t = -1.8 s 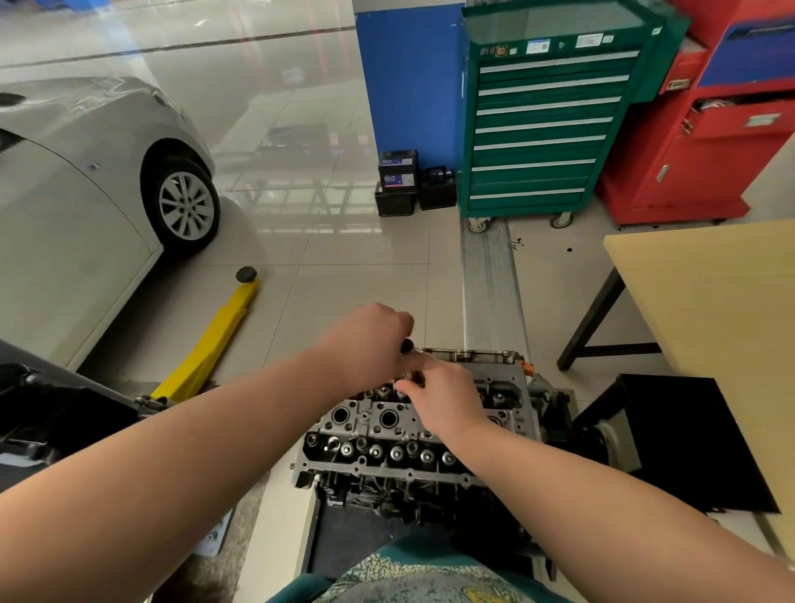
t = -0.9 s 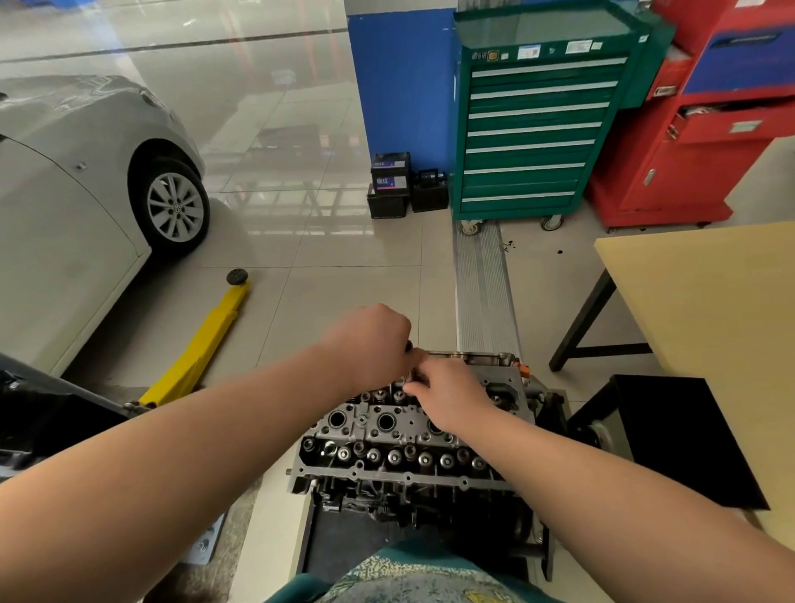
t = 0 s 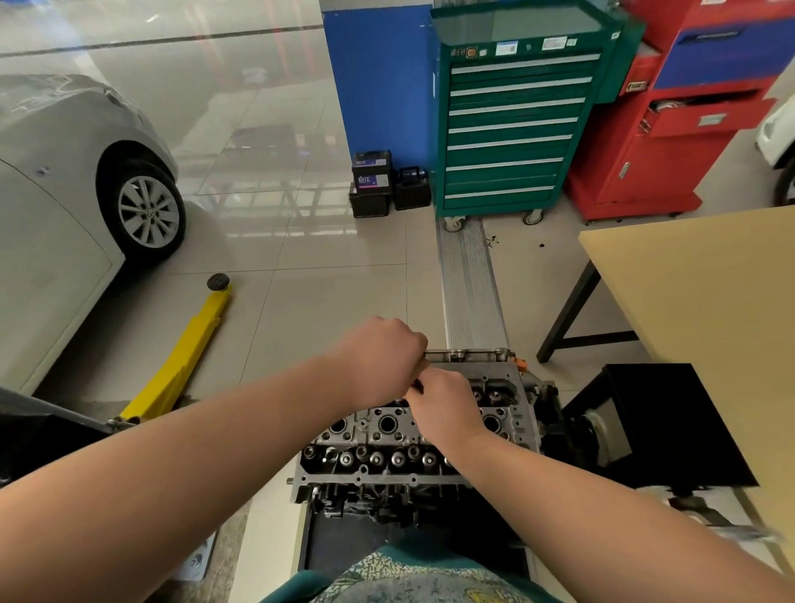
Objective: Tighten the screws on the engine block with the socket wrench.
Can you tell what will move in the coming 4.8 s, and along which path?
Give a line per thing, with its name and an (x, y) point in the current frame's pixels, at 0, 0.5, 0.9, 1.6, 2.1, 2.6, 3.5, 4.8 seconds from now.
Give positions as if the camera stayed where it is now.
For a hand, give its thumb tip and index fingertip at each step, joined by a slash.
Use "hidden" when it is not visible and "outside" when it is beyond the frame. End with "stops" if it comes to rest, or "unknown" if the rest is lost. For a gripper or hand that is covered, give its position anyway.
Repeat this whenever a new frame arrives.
chrome socket wrench extension: (419, 374) (384, 342) (351, 362) (353, 360) (351, 352) (351, 356) (355, 352) (354, 348)
left hand: (422, 351)/(398, 358) (350, 315)/(368, 306) (349, 337)/(364, 331) (352, 340)/(363, 330) (342, 349)/(357, 331) (349, 361)/(365, 341) (352, 353)/(367, 330) (357, 363)/(369, 329)
right hand: (403, 384)/(414, 394) (364, 366)/(362, 356) (352, 374)/(348, 376) (354, 375)/(352, 380) (338, 373)/(347, 369) (341, 375)/(347, 381) (337, 371)/(351, 375) (344, 372)/(350, 378)

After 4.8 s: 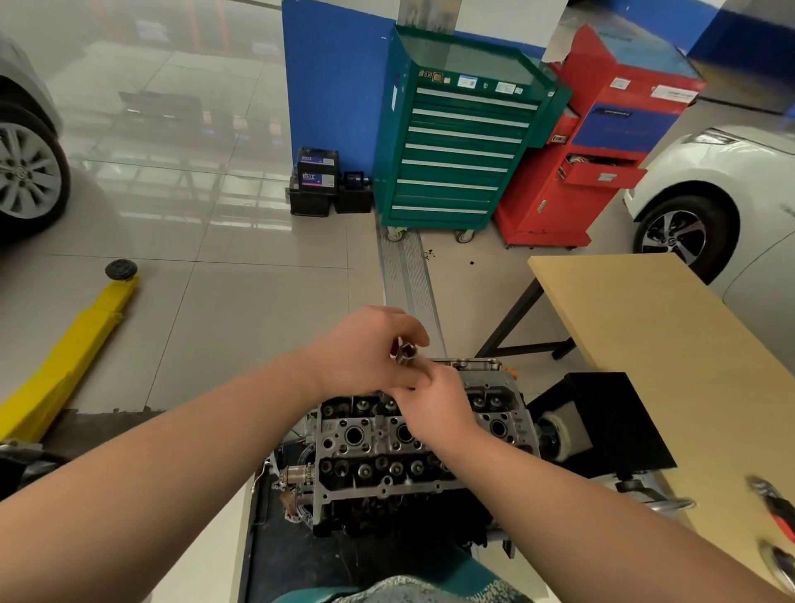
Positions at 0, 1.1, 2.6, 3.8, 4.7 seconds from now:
left hand: (423, 372)/(429, 339) (430, 366)/(417, 343) (421, 364)/(420, 338) (410, 367)/(436, 352) (409, 362)/(421, 360)

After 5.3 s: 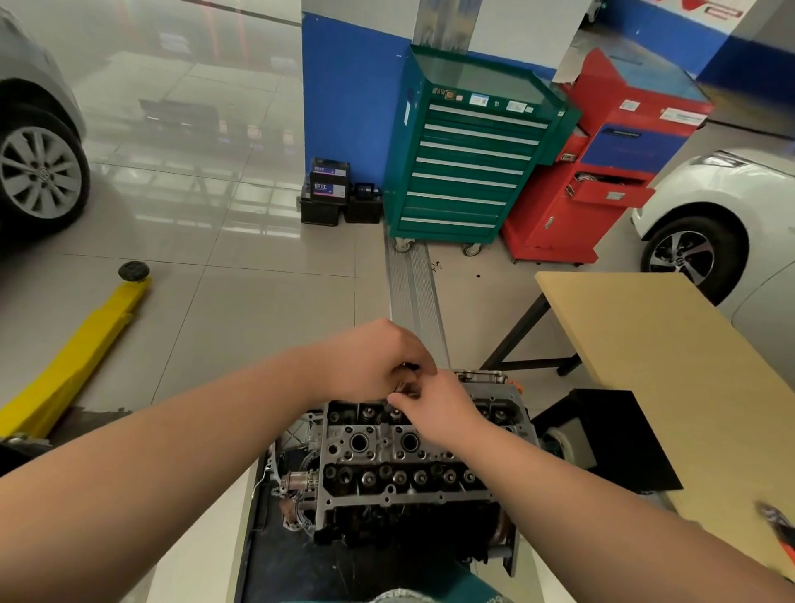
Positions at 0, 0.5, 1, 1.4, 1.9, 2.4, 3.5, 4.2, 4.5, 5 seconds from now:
left hand: (407, 368)/(433, 366) (405, 369)/(431, 368) (417, 374)/(433, 373) (412, 366)/(427, 364) (414, 373)/(418, 368) (417, 378)/(421, 368) (415, 372)/(414, 372) (408, 373)/(427, 377) (424, 369)/(407, 361) (426, 376)/(405, 365)

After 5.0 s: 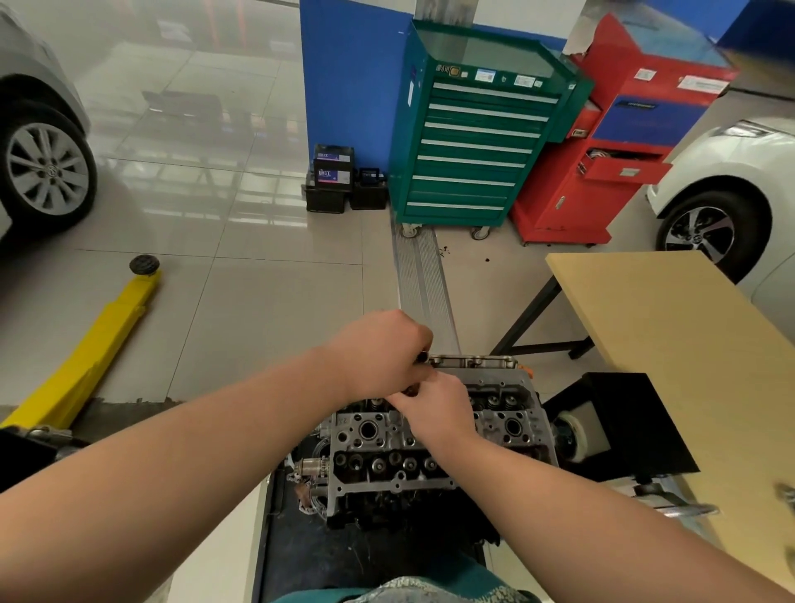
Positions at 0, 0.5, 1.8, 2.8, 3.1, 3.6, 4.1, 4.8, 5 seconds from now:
left hand: (434, 363)/(412, 353) (429, 358)/(425, 341) (421, 356)/(402, 353) (420, 349)/(400, 348) (430, 366)/(440, 351) (407, 373)/(426, 373) (407, 365)/(425, 377) (423, 355)/(406, 356) (413, 368)/(415, 363)
right hand: (383, 384)/(401, 394) (381, 384)/(400, 387) (390, 382)/(396, 379) (381, 379)/(390, 380) (398, 381)/(410, 394) (393, 384)/(406, 395) (406, 385)/(406, 392) (391, 380)/(408, 392) (392, 387)/(396, 391)

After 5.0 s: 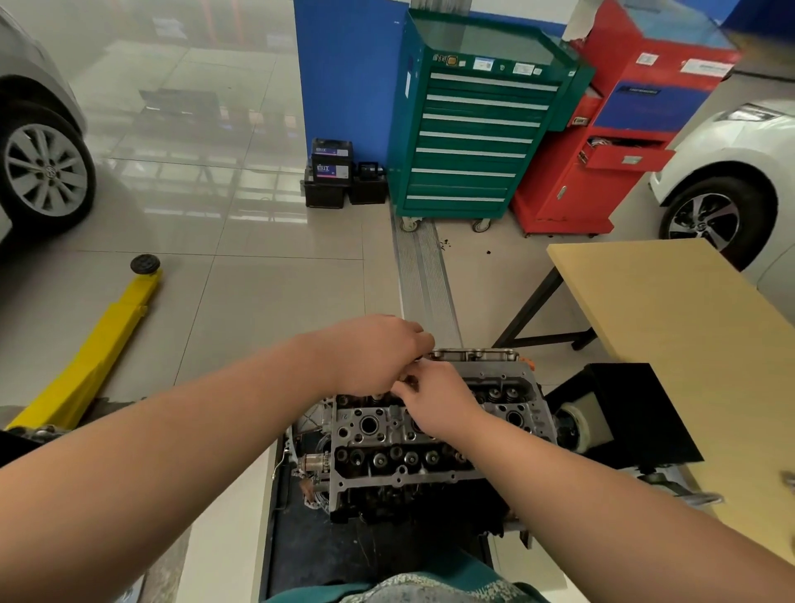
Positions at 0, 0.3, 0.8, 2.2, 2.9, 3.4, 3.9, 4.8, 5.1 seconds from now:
chrome socket wrench extension: (410, 373) (417, 361) (417, 364) (416, 360) (411, 378) (376, 336) (359, 346) (347, 356) (350, 362)
left hand: (411, 362)/(413, 358) (424, 346)/(409, 341) (435, 359)/(426, 336) (426, 349)/(418, 335) (407, 365)/(421, 358) (388, 331)/(393, 317) (367, 344)/(373, 329) (358, 374)/(353, 355) (356, 371)/(363, 359)
right hand: (391, 382)/(395, 386) (395, 373)/(411, 387) (395, 380)/(413, 392) (393, 377)/(405, 383) (397, 380)/(401, 388) (353, 365)/(356, 361) (342, 372)/(345, 371) (340, 351)/(342, 340) (352, 354)/(346, 349)

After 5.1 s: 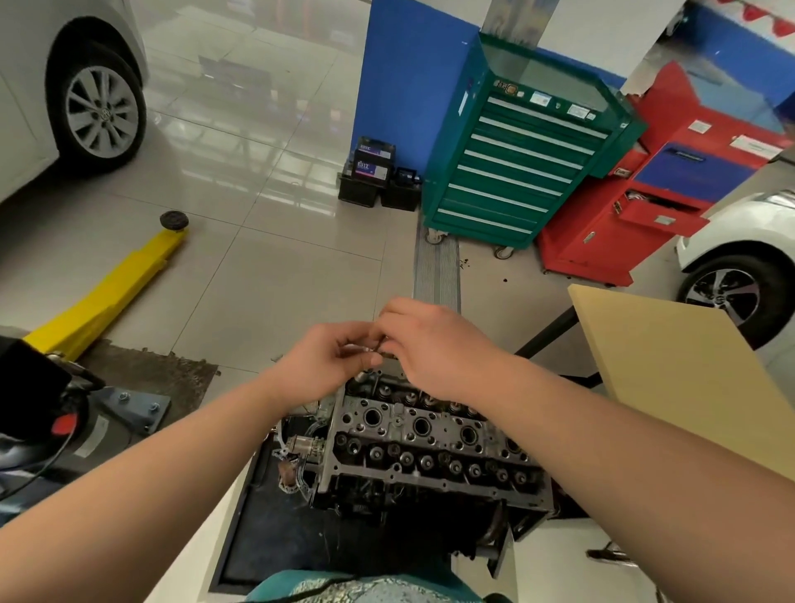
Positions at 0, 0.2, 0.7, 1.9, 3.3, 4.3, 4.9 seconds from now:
left hand: (377, 360)/(387, 350) (373, 368)/(368, 365) (370, 370)/(369, 365) (377, 366)/(392, 357) (393, 365)/(393, 339) (379, 350)/(392, 350) (383, 357)/(388, 364)
right hand: (382, 341)/(376, 336) (348, 340)/(360, 323) (367, 344)/(361, 323) (377, 345)/(385, 333) (369, 340)/(380, 324) (375, 330)/(389, 325) (349, 345)/(368, 332)

